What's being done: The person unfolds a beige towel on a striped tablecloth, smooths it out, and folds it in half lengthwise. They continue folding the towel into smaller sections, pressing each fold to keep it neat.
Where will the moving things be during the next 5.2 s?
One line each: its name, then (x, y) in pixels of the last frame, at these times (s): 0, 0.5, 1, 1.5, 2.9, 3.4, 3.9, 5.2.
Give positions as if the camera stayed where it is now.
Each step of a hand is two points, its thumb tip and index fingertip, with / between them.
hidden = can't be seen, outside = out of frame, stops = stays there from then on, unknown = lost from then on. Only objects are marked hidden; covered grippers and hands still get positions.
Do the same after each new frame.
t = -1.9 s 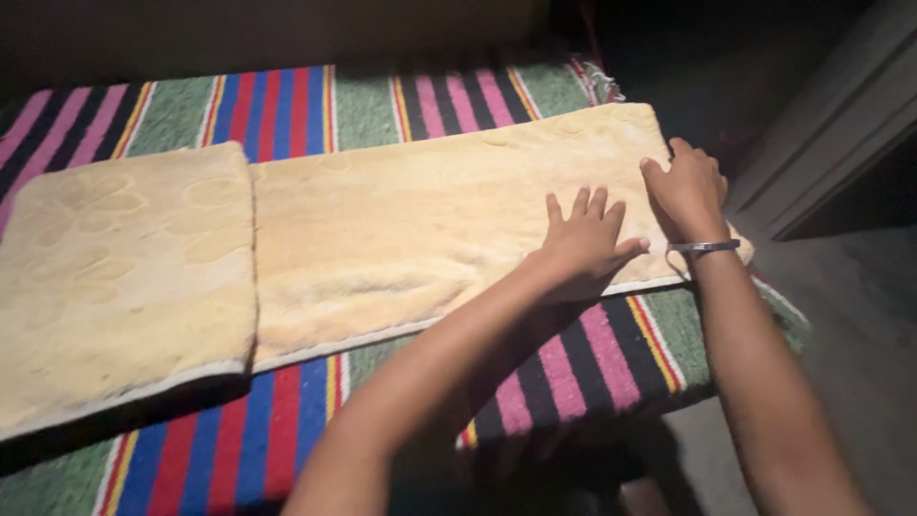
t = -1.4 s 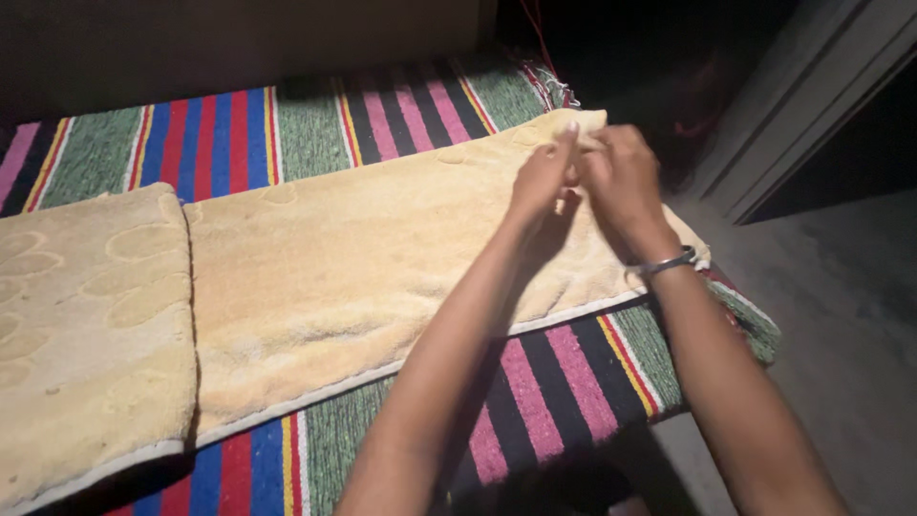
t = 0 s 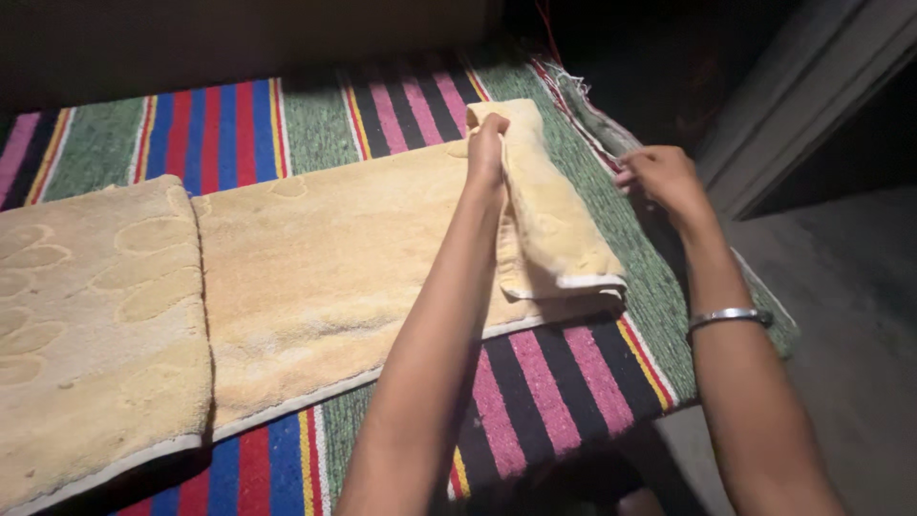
beige floral towel: (330, 265) (354, 259) (357, 262) (357, 265) (337, 270) (337, 269) (339, 275) (332, 275)
left hand: (507, 117)/(519, 118) (618, 112)/(653, 111) (592, 191)/(591, 194) (656, 232)/(670, 226) (308, 190)/(286, 165) (339, 186)/(343, 180) (381, 153)/(380, 153) (423, 154)/(427, 164)
right hand: (630, 166)/(622, 166) (718, 105)/(706, 111) (658, 181)/(671, 198) (660, 151)/(662, 159) (342, 211)/(347, 169) (477, 155)/(490, 125) (440, 175)/(437, 153) (456, 166)/(455, 147)

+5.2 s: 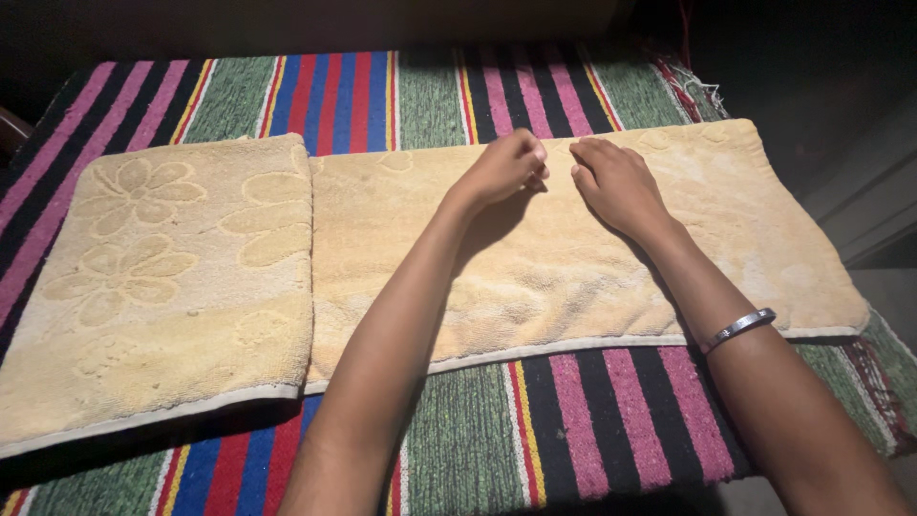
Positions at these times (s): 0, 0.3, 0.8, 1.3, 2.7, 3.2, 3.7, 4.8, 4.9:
left hand: (544, 149)/(544, 159) (483, 91)/(481, 110) (433, 90)/(411, 77) (532, 175)/(517, 132) (519, 177)/(500, 141) (685, 306)/(672, 245) (740, 260)/(705, 242) (744, 302)/(742, 294) (746, 302)/(743, 296)
right hand: (576, 166)/(576, 146) (575, 167)/(575, 149) (573, 169)/(574, 149) (545, 177)/(549, 147) (544, 194)/(559, 155) (724, 237)/(719, 204) (792, 248)/(762, 224) (795, 319)/(790, 269) (802, 320)/(795, 276)

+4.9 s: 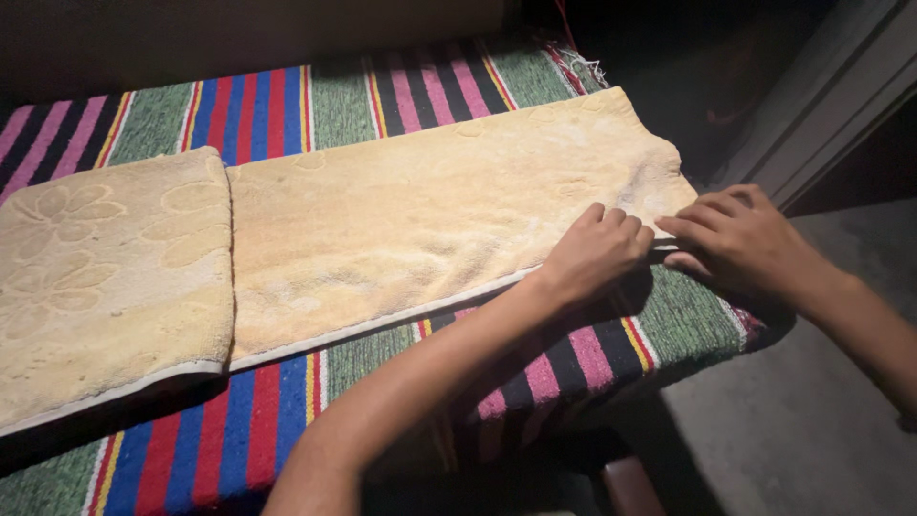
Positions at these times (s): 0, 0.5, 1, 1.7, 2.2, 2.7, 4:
left hand: (628, 246)/(626, 242) (648, 266)/(648, 251) (670, 284)/(680, 245) (449, 210)/(441, 184) (407, 188)/(385, 155) (406, 187)/(382, 156) (340, 179)/(309, 156)
right hand: (681, 256)/(669, 219) (706, 245)/(711, 230) (660, 149)/(671, 133) (634, 147)/(659, 115) (510, 164)/(523, 128) (474, 178)/(472, 147) (474, 149)/(487, 116)

